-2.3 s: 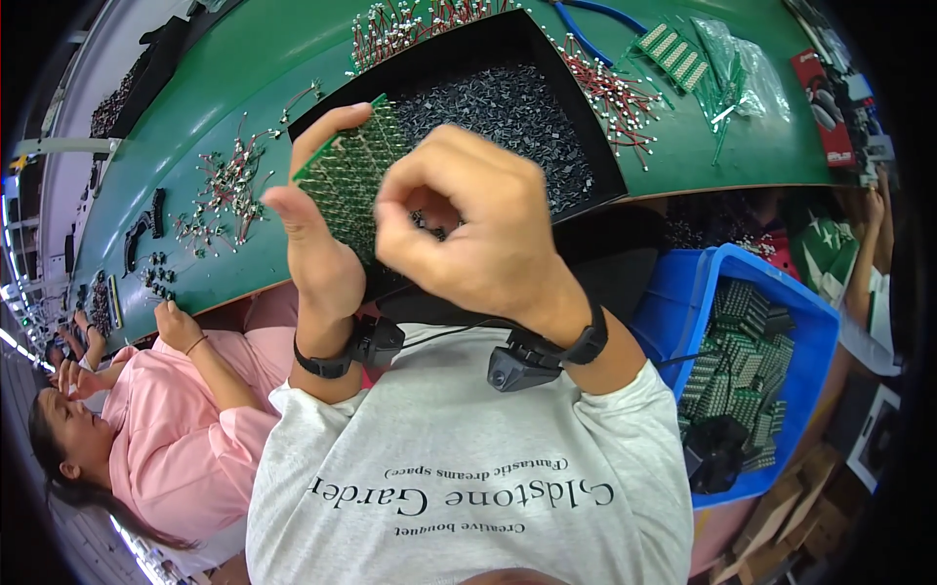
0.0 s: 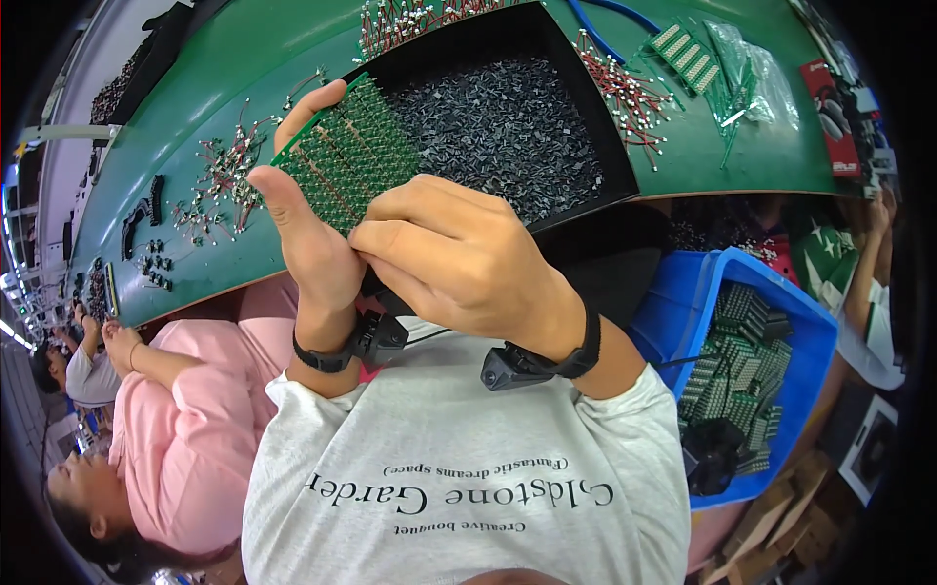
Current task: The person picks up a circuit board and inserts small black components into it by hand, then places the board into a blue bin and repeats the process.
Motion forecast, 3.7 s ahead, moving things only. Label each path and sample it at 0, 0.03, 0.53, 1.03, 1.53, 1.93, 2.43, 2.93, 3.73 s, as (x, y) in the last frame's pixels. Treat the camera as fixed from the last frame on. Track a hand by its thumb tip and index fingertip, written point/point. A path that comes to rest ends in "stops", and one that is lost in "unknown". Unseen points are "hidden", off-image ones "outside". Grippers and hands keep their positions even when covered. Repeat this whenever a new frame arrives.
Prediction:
green circuit board: (347, 158) (348, 158) (342, 164) (333, 161) (413, 223) (446, 227) (366, 142) (416, 119) (435, 126)
handful of small black components: hidden hidden (481, 198) (490, 214) hidden hidden hidden hidden hidden
left hand: (240, 173)/(340, 93) (237, 174)/(339, 94) (226, 174)/(336, 89) (208, 183)/(318, 88) (427, 346)/(341, 136) (484, 336)/(368, 153) (376, 167)/(366, 72) (445, 172)/(415, 45) (445, 184)/(437, 55)
right hand: (374, 256)/(364, 242) (373, 256)/(364, 242) (435, 189)/(435, 177) (439, 192)/(454, 189) (476, 244)/(467, 145) (492, 243)/(471, 168) (451, 146)/(457, 90) (477, 102)/(478, 82) (475, 108)/(477, 86)

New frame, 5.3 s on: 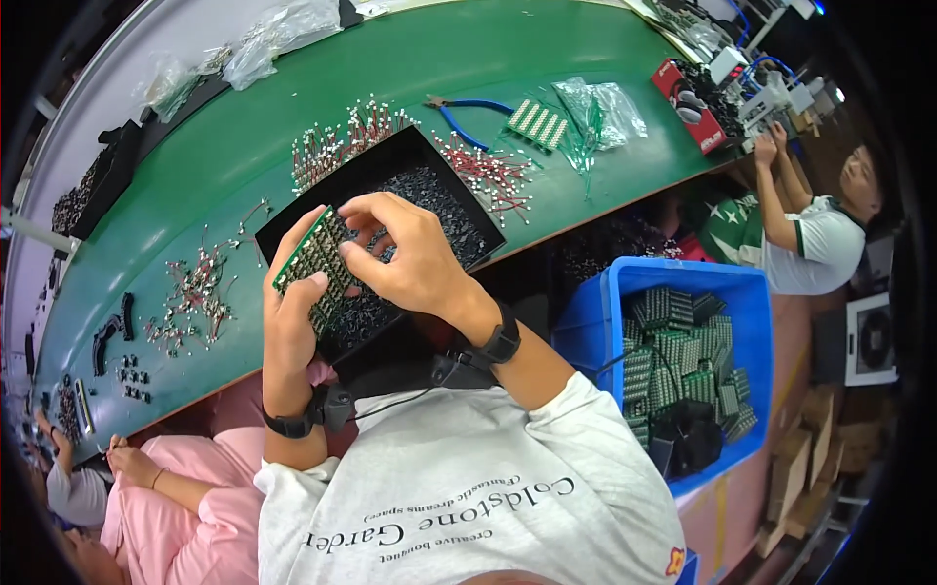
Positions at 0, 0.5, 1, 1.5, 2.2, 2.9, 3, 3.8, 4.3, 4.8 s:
green circuit board: (315, 266) (324, 259) (320, 259) (323, 266) (297, 263) (299, 262) (302, 262) (301, 259) (291, 262) (302, 262)
handful of small black components: (376, 241) hidden hidden hidden hidden hidden (381, 238) (377, 266) hidden hidden
left hand: (319, 279)/(323, 208) (326, 279)/(334, 206) (324, 279)/(326, 208) (314, 281)/(324, 209) (283, 277)/(292, 207) (300, 283)/(296, 211) (299, 283)/(299, 208) (301, 286)/(296, 200) (280, 281)/(279, 207) (298, 280)/(290, 204)
right hand: (354, 235)/(354, 217) (365, 224)/(365, 210) (364, 220)/(367, 211) (361, 229)/(363, 221) (376, 247)/(376, 232) (356, 236)/(356, 222) (350, 239)/(350, 223) (341, 260)/(339, 247) (362, 254)/(361, 240) (356, 252)/(360, 241)

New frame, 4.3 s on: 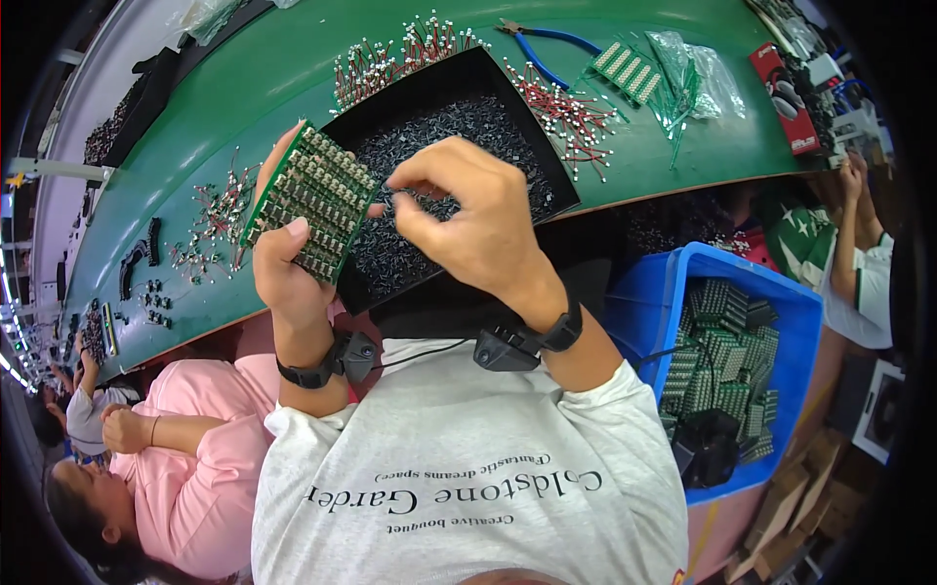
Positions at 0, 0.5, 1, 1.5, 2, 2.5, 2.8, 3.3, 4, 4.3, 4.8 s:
handful of small black components: hidden hidden hidden (412, 224) (401, 230) (405, 232) (424, 215) (404, 234) (391, 242) stops
left hand: (294, 225)/(304, 134) (314, 227)/(318, 131) (247, 225)/(323, 135) (236, 216)/(321, 130) (233, 224)/(317, 129) (215, 221)/(305, 129) (209, 235)/(308, 130) (247, 249)/(329, 134) (234, 231)/(326, 131) (219, 227)/(313, 130) (209, 226)/(305, 129)
right hand: (400, 196)/(400, 179) (393, 193)/(399, 181) (379, 192)/(382, 178) (366, 208)/(363, 196) (359, 221)/(359, 208) (367, 228)/(371, 209) (381, 209)/(386, 195) (351, 219)/(348, 204) (353, 226)/(346, 212) (347, 229)/(341, 211) (355, 235)/(349, 214)

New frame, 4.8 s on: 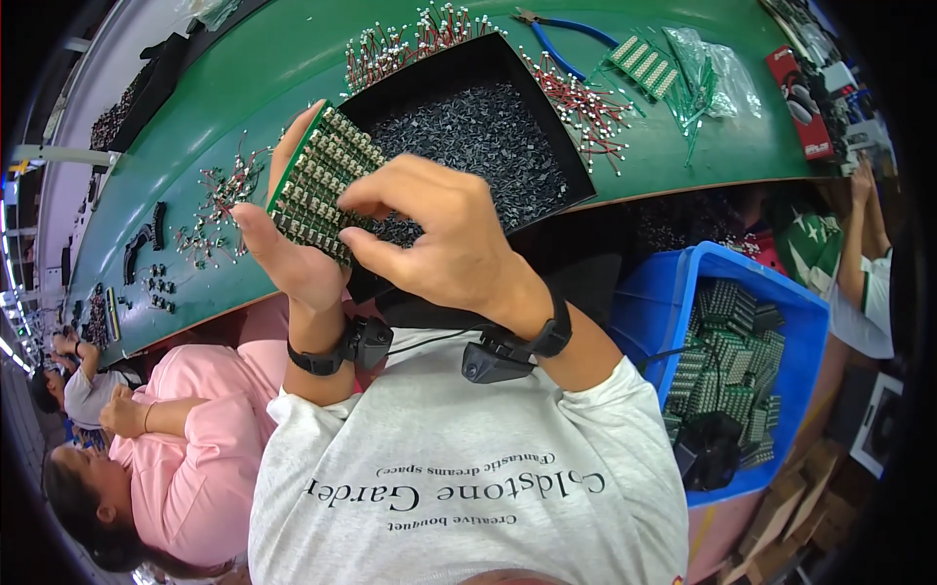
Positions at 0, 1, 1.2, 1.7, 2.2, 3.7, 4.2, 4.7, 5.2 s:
green circuit board: (322, 178) (332, 178) (341, 175) (345, 168) (352, 165) (336, 175) (329, 178) (329, 179) (359, 162)
handful of small black components: (397, 230) (406, 228) (408, 228) hidden hidden (402, 250) (406, 239) (413, 242) hidden
left hand: (210, 209)/(313, 111) (233, 221)/(331, 114) (237, 241)/(347, 115) (221, 257)/(349, 109) (244, 207)/(354, 119) (243, 181)/(324, 112) (235, 181)/(314, 112) (239, 181)/(318, 111) (286, 166)/(343, 102)
right hand: (363, 220)/(357, 198) (354, 208)/(355, 181) (347, 214)/(351, 200) (341, 227)/(339, 204) (338, 227)/(335, 216) (358, 241)/(351, 228) (366, 225)/(354, 209) (364, 235)/(365, 223) (388, 233)/(386, 226)

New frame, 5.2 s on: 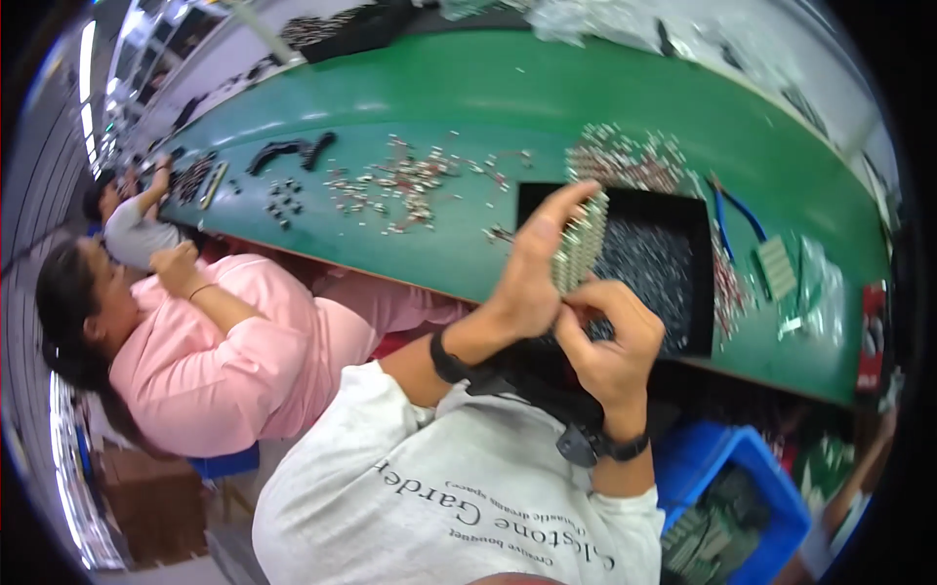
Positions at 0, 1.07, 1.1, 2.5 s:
green circuit board: (580, 241) (533, 226) (534, 228) (397, 245)
black tray of components: (632, 268) (632, 268) (632, 268) (685, 250)
left hand: (536, 210)/(581, 183) (457, 175)/(550, 162) (460, 176)/(551, 166) (345, 231)/(411, 197)
right hand: (567, 305)/(572, 300) (583, 295)/(584, 277) (582, 296)/(583, 276) (653, 336)/(664, 342)

